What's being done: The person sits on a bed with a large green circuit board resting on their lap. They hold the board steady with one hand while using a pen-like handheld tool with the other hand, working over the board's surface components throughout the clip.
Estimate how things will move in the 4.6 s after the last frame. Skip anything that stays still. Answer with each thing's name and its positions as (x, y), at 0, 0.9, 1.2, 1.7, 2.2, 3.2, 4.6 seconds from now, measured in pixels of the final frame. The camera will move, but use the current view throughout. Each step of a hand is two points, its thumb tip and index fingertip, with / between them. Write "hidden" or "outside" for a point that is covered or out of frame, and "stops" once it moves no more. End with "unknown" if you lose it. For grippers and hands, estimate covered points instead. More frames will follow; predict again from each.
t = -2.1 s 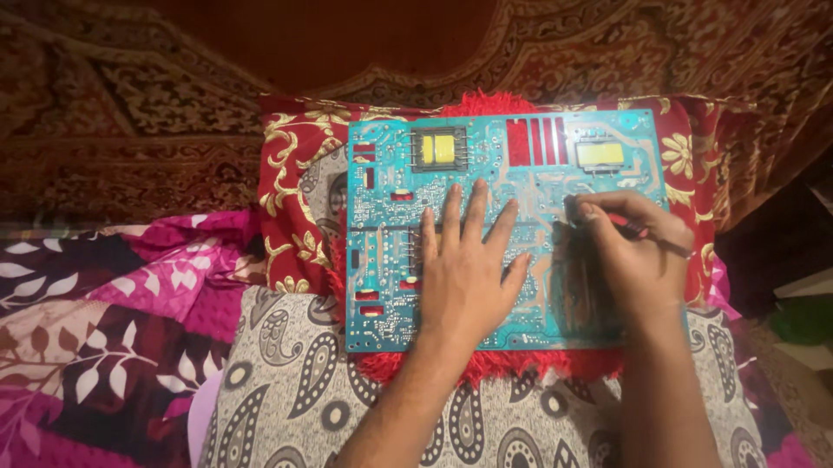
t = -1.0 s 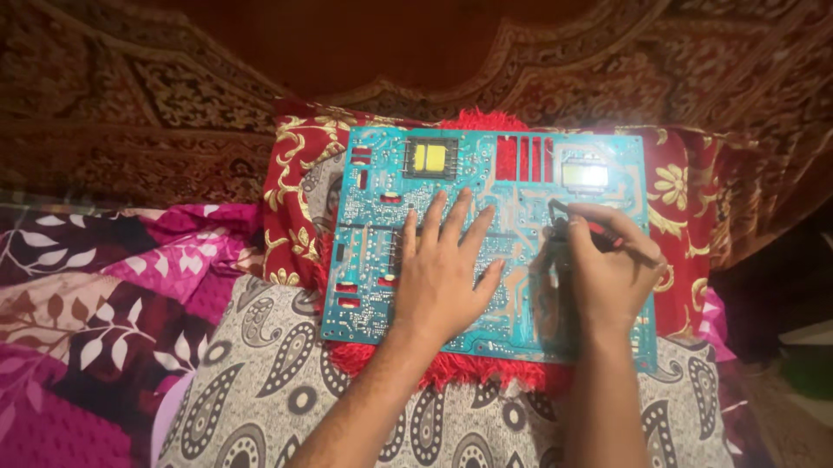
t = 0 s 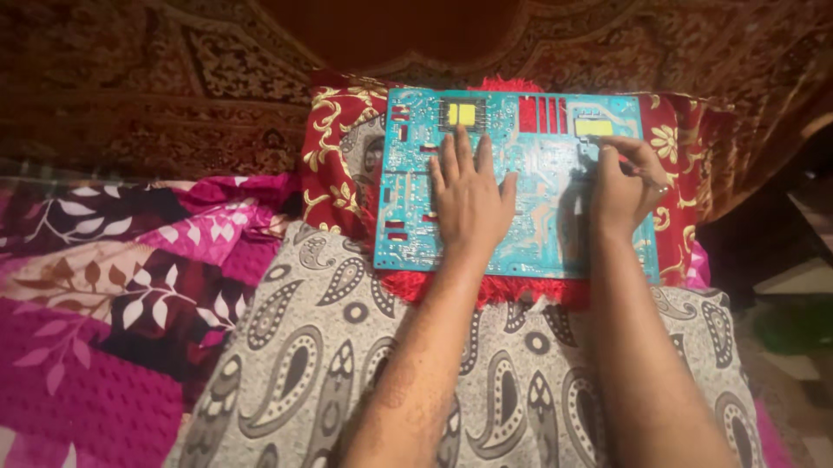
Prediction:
red pen-like tool: (627, 165) (606, 180) (606, 179) (594, 188) stops
left hand: (514, 172)/(480, 130) (496, 162)/(473, 119) (495, 163)/(472, 120) (510, 170)/(496, 127) stops
right hand: (607, 143)/(604, 137) (583, 164)/(584, 154) (583, 167)/(587, 154) (578, 166)/(580, 157) stops

